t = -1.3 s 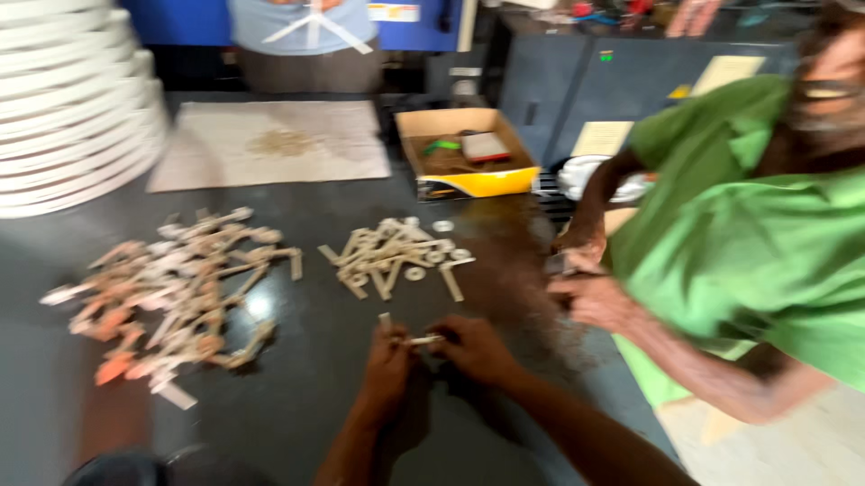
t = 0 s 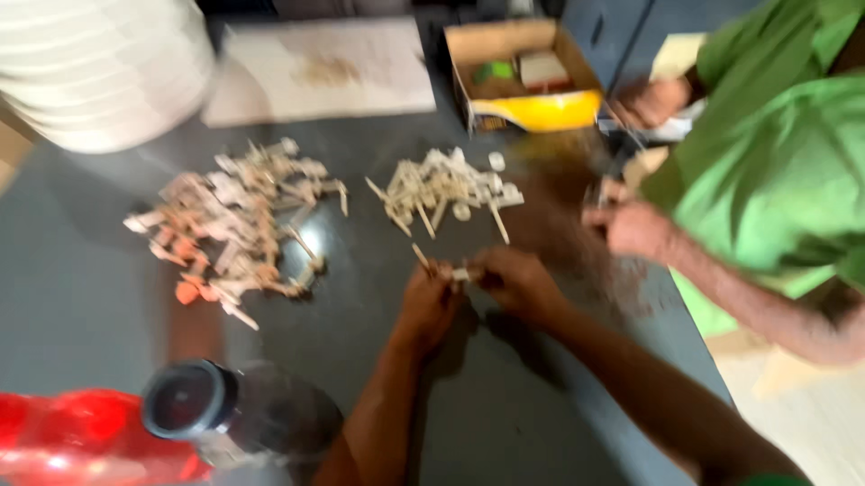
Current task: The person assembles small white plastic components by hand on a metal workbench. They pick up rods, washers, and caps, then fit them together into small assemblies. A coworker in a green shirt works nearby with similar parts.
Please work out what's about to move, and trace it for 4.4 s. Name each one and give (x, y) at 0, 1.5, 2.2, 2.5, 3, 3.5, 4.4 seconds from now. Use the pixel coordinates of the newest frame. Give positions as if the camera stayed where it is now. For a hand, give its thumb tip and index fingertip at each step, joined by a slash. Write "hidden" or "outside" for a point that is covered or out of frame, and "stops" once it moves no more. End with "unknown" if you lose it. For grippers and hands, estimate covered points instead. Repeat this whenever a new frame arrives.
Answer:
white L-shaped plastic bolt: hidden (453, 253) (484, 302) (474, 288) (470, 279) (476, 279) (480, 291)
left hand: (449, 275)/(447, 281) (439, 267)/(430, 261) (471, 294)/(479, 271) (472, 279)/(466, 267) (465, 273)/(458, 271) (468, 275)/(463, 272) (483, 287)/(471, 289)
right hand: (479, 285)/(475, 269) (460, 252)/(454, 241) (502, 319)/(479, 311) (537, 330)/(519, 319) (545, 336)/(541, 330) (521, 286)/(520, 270) (486, 297)/(487, 285)

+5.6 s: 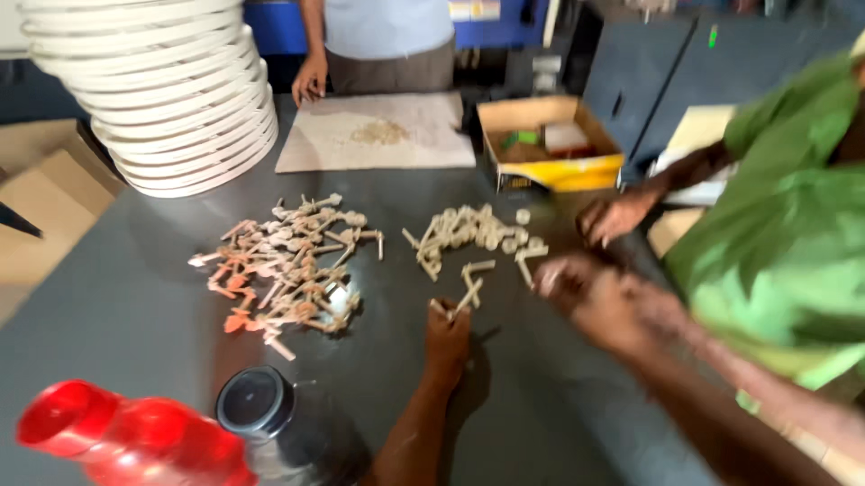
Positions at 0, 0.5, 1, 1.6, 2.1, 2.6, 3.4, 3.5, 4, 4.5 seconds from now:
white L-shaped plastic bolt: (454, 309) (463, 313) (470, 303) (471, 313) (477, 317) (482, 323) (471, 313) (469, 310) (475, 323) (480, 324)
white plastic cap nut: hidden hidden hidden (509, 301) (509, 313) (511, 321) (495, 301) (494, 298) (501, 318) (505, 320)
left hand: (464, 308)/(453, 313) (461, 315)/(455, 313) (471, 305)/(468, 305) (466, 317)/(462, 314) (473, 318)/(469, 318) (475, 324)/(469, 323) (466, 315)/(475, 309) (463, 313)/(472, 310) (470, 323)/(477, 323) (472, 325)/(477, 326)
right hand: (543, 288)/(538, 277) (660, 290)/(670, 275) (567, 264)/(571, 254) (508, 313)/(502, 292) (506, 301)/(516, 330) (513, 310)/(512, 341) (773, 204)/(820, 160) (752, 225)/(796, 173) (500, 316)/(500, 317) (511, 316)/(506, 337)

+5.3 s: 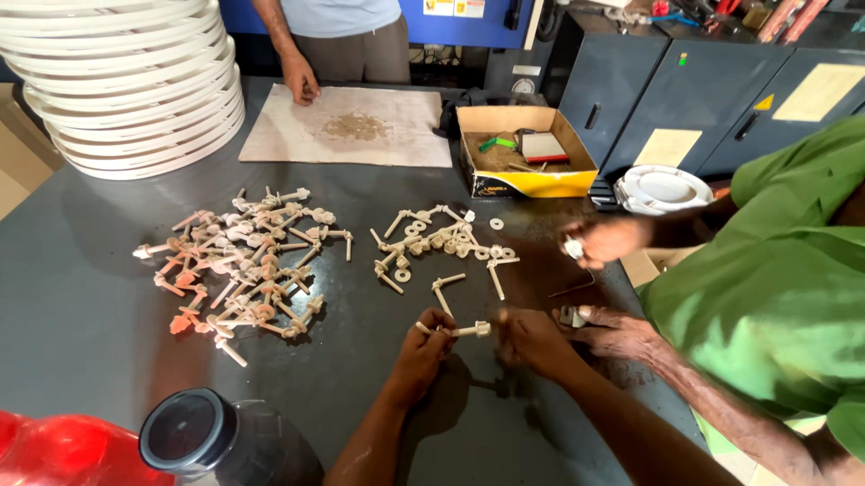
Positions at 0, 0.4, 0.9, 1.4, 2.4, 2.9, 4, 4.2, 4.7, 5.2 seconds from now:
white L-shaped plastic bolt: (453, 332) (454, 330) (457, 333) (453, 329) (452, 336) (460, 329) (289, 325) stops
white L-shaped plastic bolt: (439, 286) (439, 286) (439, 286) (439, 286) (439, 286) (439, 286) (439, 286) (439, 286) (439, 286) (439, 304)
white L-shaped plastic bolt with washer: (383, 270) (383, 270) (383, 270) (383, 270) (383, 270) (383, 270) (383, 270) (384, 278) (330, 250) (319, 290)
left hand: (447, 331)/(452, 329) (448, 331)/(452, 329) (450, 331)/(455, 329) (447, 327)/(450, 327) (450, 329)/(448, 326) (451, 327)/(449, 324) (417, 313)/(407, 303) (412, 314)/(402, 300) (418, 320)/(422, 313) (414, 316)/(411, 309)
right hand: (494, 319)/(483, 330) (483, 334)/(485, 319) (486, 337)/(483, 337) (495, 312)/(485, 334) (486, 322)/(482, 334) (481, 329)/(477, 307) (404, 273)/(393, 259) (421, 254)/(408, 243) (376, 242)/(379, 213) (403, 281)/(412, 266)

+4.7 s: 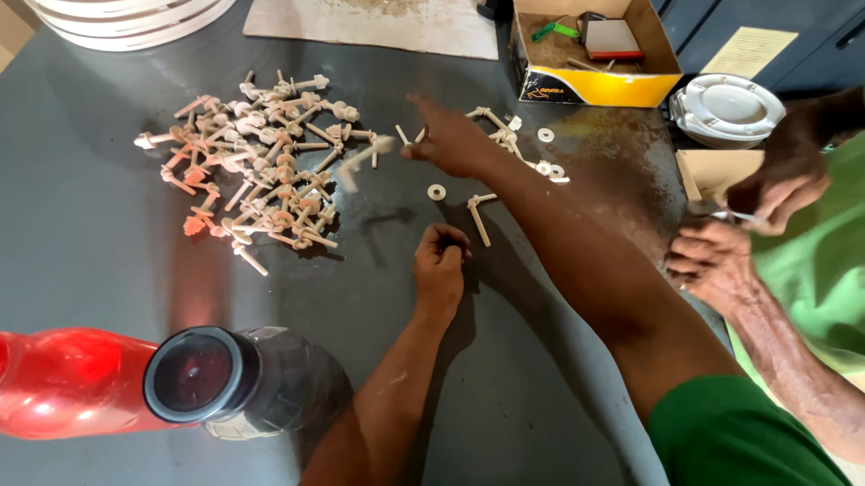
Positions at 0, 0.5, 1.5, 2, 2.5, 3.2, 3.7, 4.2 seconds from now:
white L-shaped plastic bolt: (476, 208) (483, 233) (480, 236) (497, 245) (506, 254) (513, 258) (511, 247) (510, 248)
white L-shaped plastic bolt with washer: (359, 159) (345, 203) stops
white plastic washer: (437, 192) (437, 192) (502, 225) (539, 244) (537, 247) (523, 260) hidden hidden
left hand: (456, 247)/(462, 240) (451, 242)/(449, 235) (447, 224)/(483, 231) (478, 240)/(479, 236) (492, 251)/(496, 247) (498, 251)/(505, 238) (489, 239)/(490, 245) (492, 245)/(487, 247)
right hand: (413, 154)/(418, 119) (440, 202)/(450, 186) (470, 236)/(472, 227) (534, 243)/(541, 255) (525, 260)/(540, 262) (525, 268)/(527, 248) (525, 259)/(539, 246) (541, 253)/(543, 252)

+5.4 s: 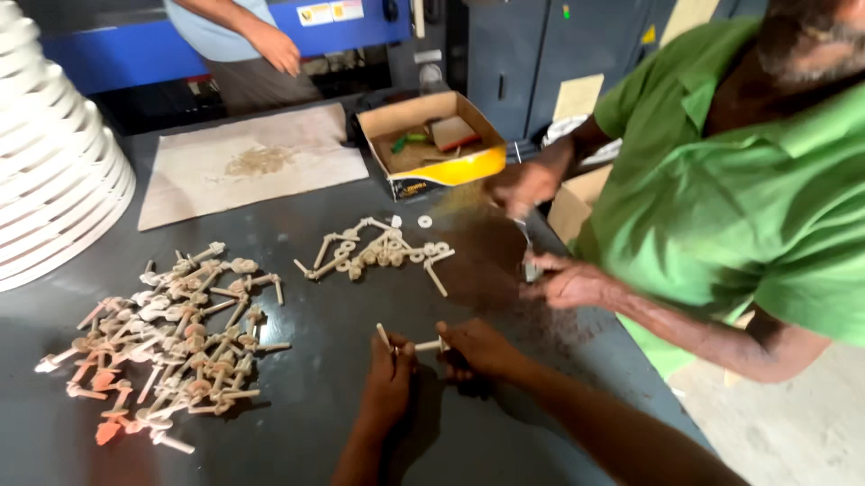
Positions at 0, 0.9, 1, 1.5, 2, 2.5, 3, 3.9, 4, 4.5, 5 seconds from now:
white L-shaped plastic bolt: (412, 348) (380, 352) (384, 353) (390, 346) (391, 351) (393, 346) (393, 352) (387, 357) (390, 358) (396, 354) (226, 309)
white plastic cap nut: (443, 343) (409, 341) (412, 341) (417, 338) (417, 343) (420, 338) (421, 343) (413, 348) (420, 354) (420, 348) hidden
left hand: (399, 349)/(395, 347) (379, 349)/(378, 352) (380, 349)/(379, 352) (386, 349)/(385, 350) (392, 346)/(389, 350) (391, 345)/(391, 348) (391, 350)/(387, 350) (386, 354)/(382, 356) (390, 353)/(386, 354) (395, 351)/(388, 348) (373, 353)/(358, 329)
right hand: (433, 326)/(437, 358) (460, 367)/(444, 362) (444, 347)/(426, 326) (421, 357)/(416, 330) (416, 341)/(419, 342) (417, 326)/(414, 342) (420, 330)/(424, 362) (441, 354)/(421, 324) (420, 365)/(409, 345) (411, 336)/(420, 354) (302, 269)/(306, 250)

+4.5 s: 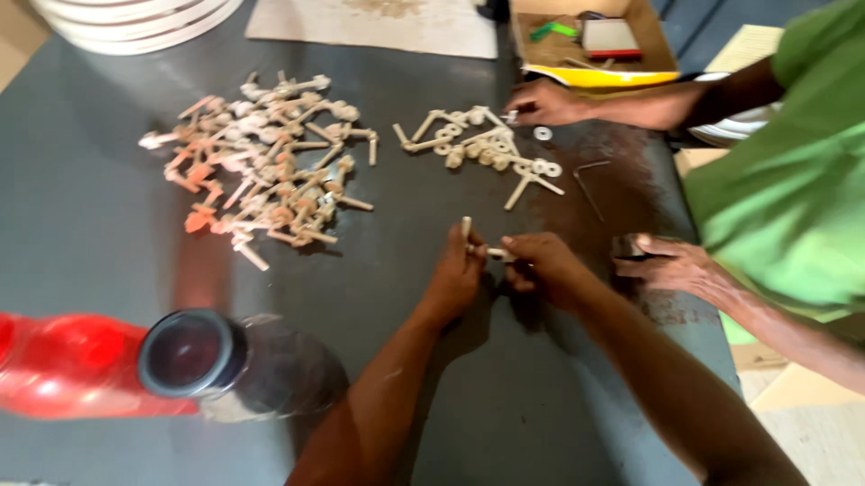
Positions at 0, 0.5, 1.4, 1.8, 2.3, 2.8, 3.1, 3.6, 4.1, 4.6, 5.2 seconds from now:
white L-shaped plastic bolt: (482, 250) (342, 140) hidden hidden hidden hidden hidden hidden hidden hidden hidden
white L-shaped plastic bolt: (412, 146) (412, 146) (440, 198) (451, 224) (451, 220) (436, 226) (498, 259) (515, 285) (523, 274) (525, 273) (523, 283)
white plastic washer: hidden hidden (457, 181) (457, 181) (461, 205) (481, 208) (550, 271) (527, 292) (508, 275) hidden hidden
white plastic cap nut: hidden hidden hidden hidden hidden hidden hidden (551, 301) (570, 287) (561, 276) (548, 298)
left hand: (482, 247)/(475, 241) (459, 240)/(452, 212) (453, 228)/(429, 212) (454, 234)/(441, 216) (434, 222)/(435, 216) (415, 220)/(422, 219) (476, 248)/(472, 251) (504, 282)/(496, 276) (504, 281)/(506, 273) (510, 289)/(506, 280) (509, 290)/(509, 283)
right hand: (505, 239)/(506, 259) (428, 128)/(433, 111) (466, 210)/(467, 202) (494, 172)/(478, 171) (465, 208)/(468, 202) (478, 215)/(482, 205) (557, 275)/(545, 260) (528, 311)/(525, 288) (558, 302)/(558, 273) (557, 293)/(551, 265) (553, 291)/(541, 306)

